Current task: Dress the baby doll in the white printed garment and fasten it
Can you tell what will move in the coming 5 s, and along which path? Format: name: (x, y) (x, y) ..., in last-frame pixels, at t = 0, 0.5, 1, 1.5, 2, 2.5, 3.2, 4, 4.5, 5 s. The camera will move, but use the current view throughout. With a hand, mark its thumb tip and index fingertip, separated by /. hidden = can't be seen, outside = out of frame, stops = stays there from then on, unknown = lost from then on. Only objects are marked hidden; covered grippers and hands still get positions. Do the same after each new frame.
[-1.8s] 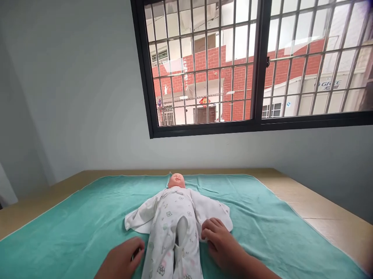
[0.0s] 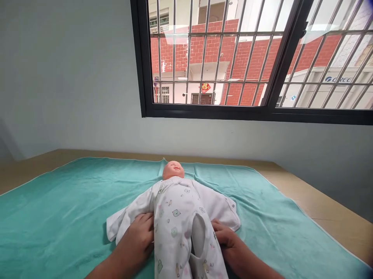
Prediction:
white printed baby top: (175, 201) (173, 204) (172, 205) (171, 205) (171, 203) (159, 207) (172, 197) (175, 209) stops
left hand: (155, 235)/(163, 237) (154, 242)/(166, 236) (148, 251)/(153, 258) (134, 206)/(131, 207) (130, 204)/(130, 206) (129, 202)/(130, 205) (184, 209)/(190, 204) (169, 171)/(169, 172) (174, 175)/(175, 176) (175, 175)/(176, 173)
right hand: (208, 249)/(200, 259) (202, 260)/(190, 234) (203, 238)/(199, 221) (227, 209)/(229, 210) (223, 207)/(230, 213) (172, 216)/(166, 214) (194, 194)/(194, 203) (175, 179)/(178, 183) (177, 173)/(178, 176) (176, 172)/(179, 176)

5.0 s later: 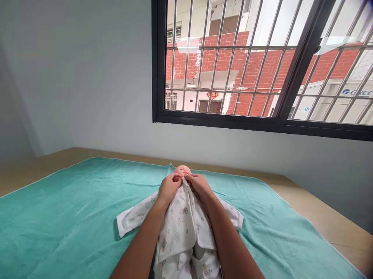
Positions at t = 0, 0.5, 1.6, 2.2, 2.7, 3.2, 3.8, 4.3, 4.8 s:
left hand: (182, 181)/(183, 179) (183, 180)/(184, 181) (182, 182)/(180, 178) (184, 183)/(182, 179) (181, 185)/(182, 179) (185, 183)/(184, 179) (182, 185)/(185, 179) (181, 182)/(182, 181) (183, 193)/(184, 195)

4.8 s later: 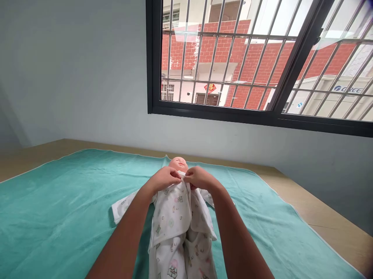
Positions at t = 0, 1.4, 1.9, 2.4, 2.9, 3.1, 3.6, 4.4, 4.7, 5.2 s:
left hand: (179, 182)/(180, 184) (184, 175)/(178, 180) (185, 174)/(181, 178) (184, 174)/(182, 176) (183, 175)/(181, 176) (184, 174)/(181, 177) (184, 176)/(182, 177) (183, 175)/(181, 174) (186, 175)/(183, 173) (181, 178)/(182, 171)
right hand: (185, 182)/(190, 184) (183, 174)/(186, 179) (182, 178)/(185, 181) (183, 178)/(186, 178) (180, 180)/(184, 183) (183, 179)/(186, 181) (184, 175)/(186, 176) (182, 176)/(181, 176) (181, 181)/(178, 178) (182, 176)/(180, 176)

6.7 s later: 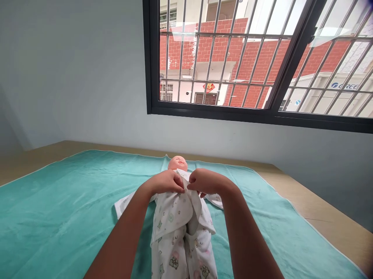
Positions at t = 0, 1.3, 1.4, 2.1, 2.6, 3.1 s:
left hand: (183, 192)/(183, 195) (185, 196)/(179, 201) (184, 196)/(178, 201) (182, 194)/(181, 201) (181, 193)/(181, 199) (177, 205)/(180, 208)
right hand: (191, 191)/(197, 194) (182, 199)/(187, 206) (182, 201)/(186, 207) (183, 200)/(183, 204) (183, 197)/(185, 205) (187, 198)/(189, 206)

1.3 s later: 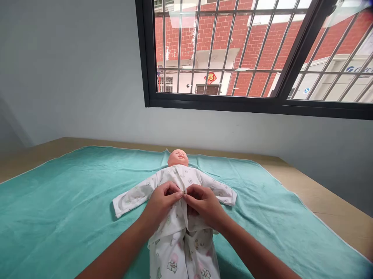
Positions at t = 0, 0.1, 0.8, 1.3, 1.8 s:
left hand: (185, 192)/(179, 197) (184, 193)/(178, 197) (182, 190)/(181, 197) (181, 189)/(181, 196) (177, 202)/(180, 204)

